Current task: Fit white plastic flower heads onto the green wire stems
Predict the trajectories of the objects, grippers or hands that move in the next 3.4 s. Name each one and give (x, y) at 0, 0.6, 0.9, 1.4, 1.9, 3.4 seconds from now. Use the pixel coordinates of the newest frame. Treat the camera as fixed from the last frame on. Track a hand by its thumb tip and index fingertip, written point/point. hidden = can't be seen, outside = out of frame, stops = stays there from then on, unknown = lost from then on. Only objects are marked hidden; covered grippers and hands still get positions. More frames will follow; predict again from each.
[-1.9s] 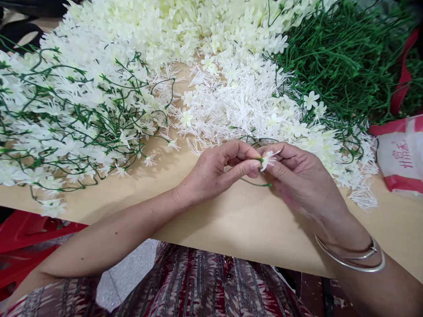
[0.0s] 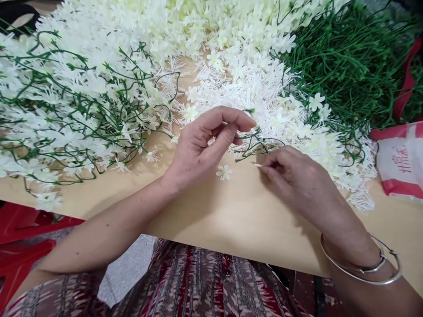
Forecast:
white plastic flower head: (224, 173) (227, 174) (253, 157) (261, 160) (257, 166) (275, 152)
white plastic stamen piece: (260, 166) (261, 158) (263, 160) (266, 159) (261, 163) (279, 151)
left hand: (242, 124)/(253, 128) (226, 171)/(226, 179) (253, 158)/(251, 156) (263, 166)/(260, 163) (256, 170)/(256, 169) (260, 147)/(263, 128)
right hand: (264, 168)/(266, 174) (263, 162)/(265, 164) (264, 164)/(267, 164) (258, 168)/(261, 170) (258, 172)/(257, 157) (274, 150)/(278, 153)

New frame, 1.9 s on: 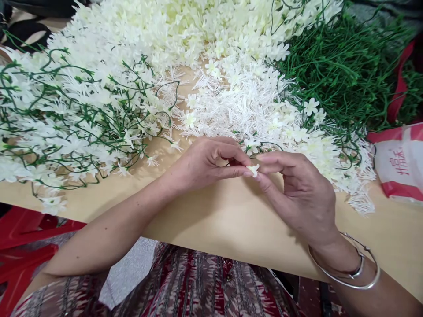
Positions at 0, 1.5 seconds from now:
white plastic flower head: (253, 170) (270, 156)
white plastic stamen piece: (257, 167) (274, 156)
left hand: (253, 174)/(253, 173) (255, 152)/(258, 134)
right hand: (255, 176)/(254, 161) (270, 154)/(274, 157)

